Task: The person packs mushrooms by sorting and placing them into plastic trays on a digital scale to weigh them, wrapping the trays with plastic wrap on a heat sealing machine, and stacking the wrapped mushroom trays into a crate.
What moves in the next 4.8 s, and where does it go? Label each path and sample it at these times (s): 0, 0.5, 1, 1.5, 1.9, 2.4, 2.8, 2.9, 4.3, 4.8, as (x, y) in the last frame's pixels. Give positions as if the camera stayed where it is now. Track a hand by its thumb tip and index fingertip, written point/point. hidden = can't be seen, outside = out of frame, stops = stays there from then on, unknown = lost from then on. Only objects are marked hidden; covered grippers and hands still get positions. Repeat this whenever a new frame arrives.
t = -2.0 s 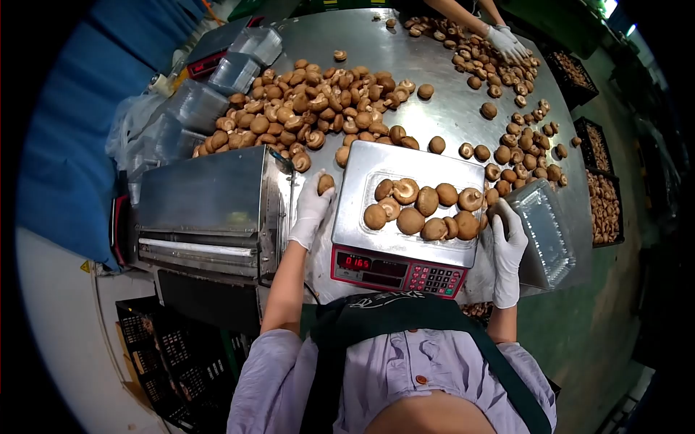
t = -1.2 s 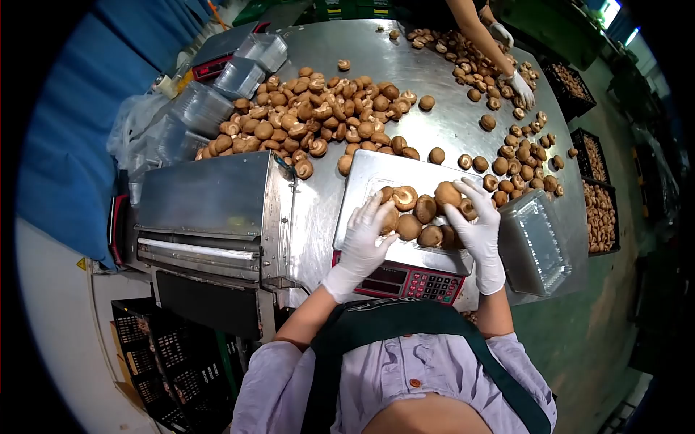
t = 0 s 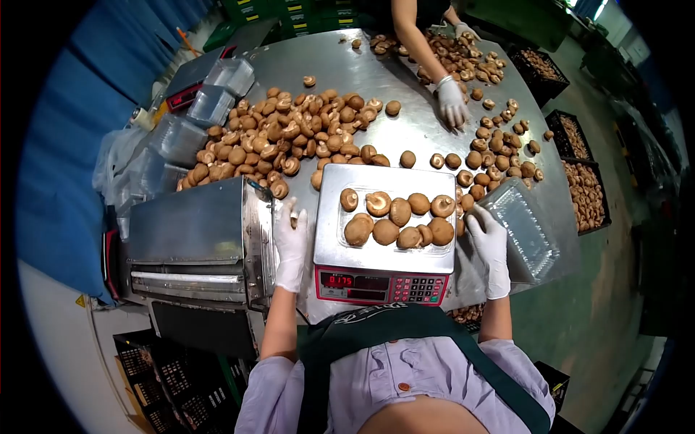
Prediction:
clear plastic tray of mushrooms: (396, 219) (383, 219) (383, 224) (382, 223) (383, 222) (382, 220) (382, 217) (382, 217) (165, 238) (165, 239)
brown mushroom: (357, 231) (357, 231) (337, 240) (340, 231) (334, 235) (342, 229) (340, 227) (340, 227) (159, 245) (158, 248)
left hand: (305, 214)/(293, 200) (317, 216)/(317, 206) (345, 232)/(333, 207) (357, 231)/(336, 206) (335, 226)/(319, 202) (346, 232)/(322, 207) (298, 210)/(293, 198) (304, 208)/(300, 194) (144, 233)/(145, 217) (142, 233)/(142, 225)
right hand: (470, 217)/(474, 207) (439, 214)/(445, 208) (428, 205)/(429, 193) (421, 220)/(420, 206) (422, 220)/(420, 207) (425, 220)/(424, 204) (460, 213)/(458, 201) (454, 215)/(452, 206) (183, 230)/(193, 229) (191, 227)/(201, 227)

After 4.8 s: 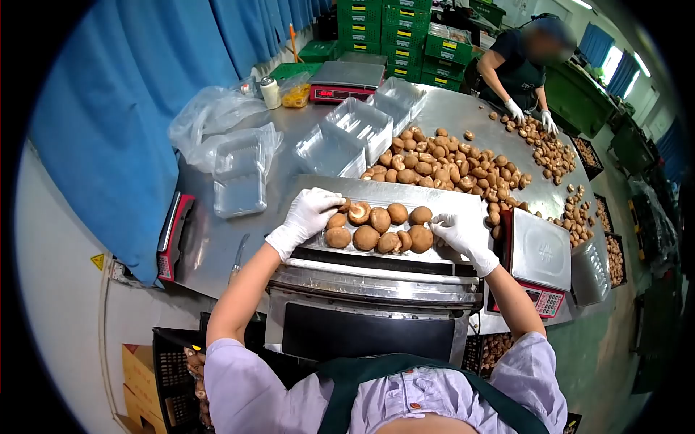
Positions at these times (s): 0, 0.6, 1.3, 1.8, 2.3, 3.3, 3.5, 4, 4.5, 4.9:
clear plastic tray of mushrooms: (379, 228) (381, 226) (381, 226) (382, 228) (381, 335) (399, 390) (383, 398) (342, 415) (209, 397) (221, 389)
sheet of plastic wrap: hidden (376, 276) (380, 193) (382, 226) (381, 333) (397, 385) (380, 392) (343, 409) (209, 398) (221, 389)
left hand: (335, 210)/(342, 200) (302, 279)/(315, 274) (319, 177)/(322, 160) (317, 207)/(324, 210) (315, 325)/(313, 326) (372, 397)/(393, 389) (358, 397)/(389, 396) (313, 411)/(304, 390) (207, 416)/(218, 414) (219, 408)/(233, 408)
right hand: (431, 224)/(430, 227) (448, 293)/(440, 281) (439, 187)/(438, 169) (444, 220)/(441, 231) (438, 339)/(442, 333) (431, 344)/(419, 348) (441, 315)/(424, 323) (366, 361)/(362, 361) (336, 362)/(332, 367) (338, 371)/(336, 376)

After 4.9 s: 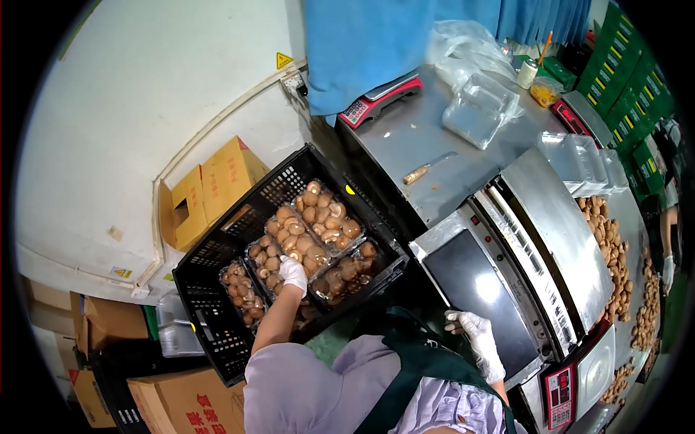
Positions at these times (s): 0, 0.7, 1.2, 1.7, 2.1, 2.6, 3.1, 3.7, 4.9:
clear plastic tray: hidden hidden (606, 432) (596, 428) (596, 428) (599, 385) (602, 379) stops
left hand: (279, 254)/(287, 263) (392, 189)/(392, 172) (561, 348)/(568, 341) (568, 385)/(573, 381) (568, 356)/(571, 353) (566, 320)/(557, 317) (603, 289)/(593, 293) (615, 284)/(612, 294) (625, 291)/(612, 296)
right hand: (462, 314)/(450, 317) (511, 337)/(496, 333) (592, 420)/(596, 417) outside outside (591, 402)/(594, 397) (637, 324)/(632, 321) (634, 303)/(625, 296) (628, 307)/(621, 298)

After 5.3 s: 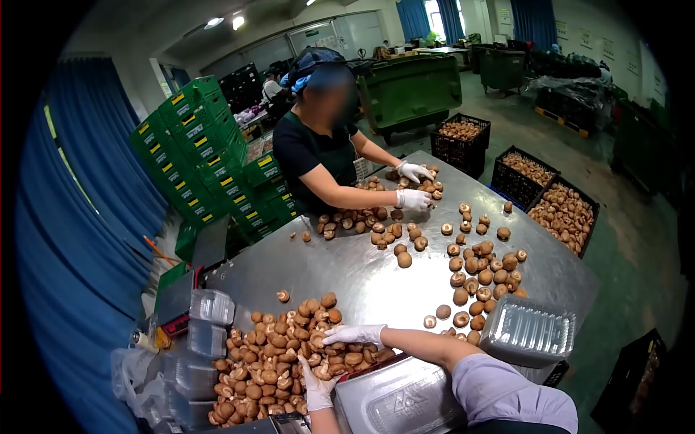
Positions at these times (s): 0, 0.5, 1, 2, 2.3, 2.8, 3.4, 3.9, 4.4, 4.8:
handful of brown mushrooms: (324, 350) (324, 351) (324, 352) (315, 359) (340, 380) (413, 399) (412, 406) (404, 408) stops
left hand: (297, 355)/(320, 348) (298, 356)/(320, 351) (302, 355)/(323, 352) (298, 356)/(307, 349) (329, 382)/(330, 368) (411, 416)/(394, 401) (385, 418)/(360, 402) outside/(372, 426) outside/(400, 428) outside/(399, 430)
right hand: (322, 343)/(320, 340) (320, 342)/(320, 339) (322, 343)/(322, 339) (316, 353)/(306, 341) (355, 385)/(334, 368) (443, 401)/(430, 389) (447, 392)/(434, 374) (435, 408)/(429, 394) (432, 404)/(421, 392) (414, 395)/(404, 381)

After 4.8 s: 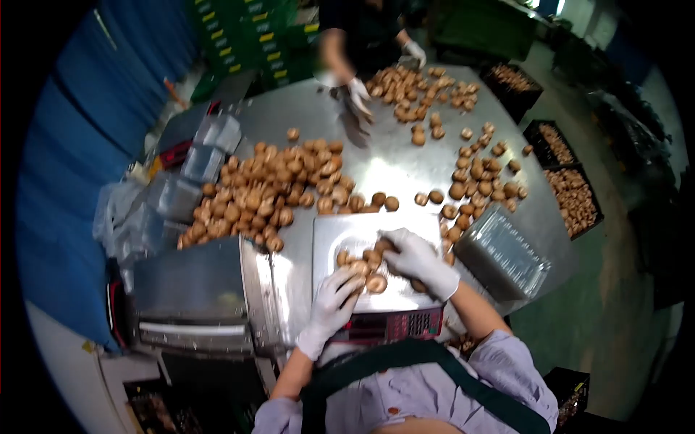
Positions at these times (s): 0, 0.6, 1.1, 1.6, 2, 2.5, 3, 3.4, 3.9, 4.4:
clear plastic tray: (380, 268) (380, 268) (380, 268) (380, 268) (380, 268) (368, 263) stops
left hand: (357, 293)/(361, 281) (360, 279)/(347, 263) (369, 279)/(376, 258) (370, 279)/(376, 259) (356, 278)/(353, 255) (323, 266)/(322, 248) (280, 279)/(277, 268) (295, 255)/(279, 242) (290, 222)/(287, 203) (286, 220)/(285, 215)
right hand: (386, 252)/(382, 234) (387, 257)/(387, 240) (392, 274)/(394, 247) (392, 274)/(393, 246) (374, 268)/(373, 239) (411, 249)/(413, 232) (447, 261)/(446, 249) (438, 258)/(437, 247) stops

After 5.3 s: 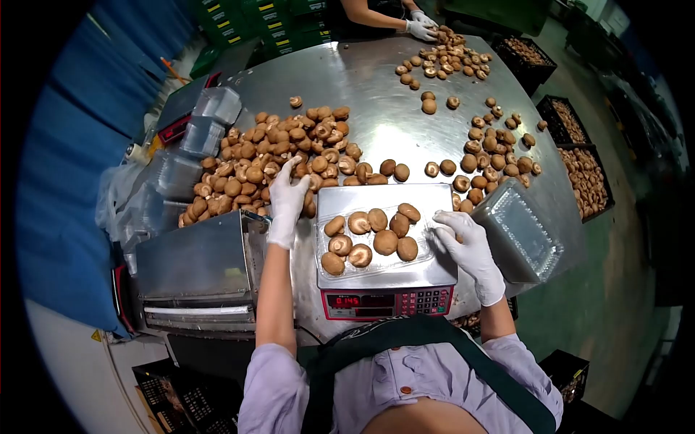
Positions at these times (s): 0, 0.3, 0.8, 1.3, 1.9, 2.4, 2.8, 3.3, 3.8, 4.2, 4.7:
brown mushroom: (299, 170) (402, 239) (421, 235) (412, 231) (401, 226) (462, 258) hidden hidden hidden hidden hidden
brown mushroom: hidden (381, 269) (367, 223) hidden hidden (360, 234) (360, 234) (360, 234) (360, 234) (360, 234) hidden
small brown mushroom: hidden (310, 210) (310, 210) (310, 210) (310, 210) (310, 210) (310, 210) (310, 210) (310, 210) (297, 191) hidden
left hand: (308, 179)/(298, 158) (402, 251)/(400, 214) (378, 234)/(375, 216) (391, 256)/(387, 215) (393, 260)/(385, 215) (370, 237)/(359, 204) (294, 235)/(288, 228) (316, 253)/(307, 235) (308, 215)/(304, 197) (306, 189)/(298, 180) (399, 238)/(393, 200)
right hand: (440, 232)/(438, 218) (400, 259)/(403, 219) (425, 238)/(429, 213) (405, 238)/(394, 206) (407, 237)/(398, 215) (469, 273)/(461, 243) (500, 316)/(496, 293) (450, 287)/(444, 267) (450, 273)/(444, 260) (456, 268)/(449, 257) (449, 251)/(444, 241)

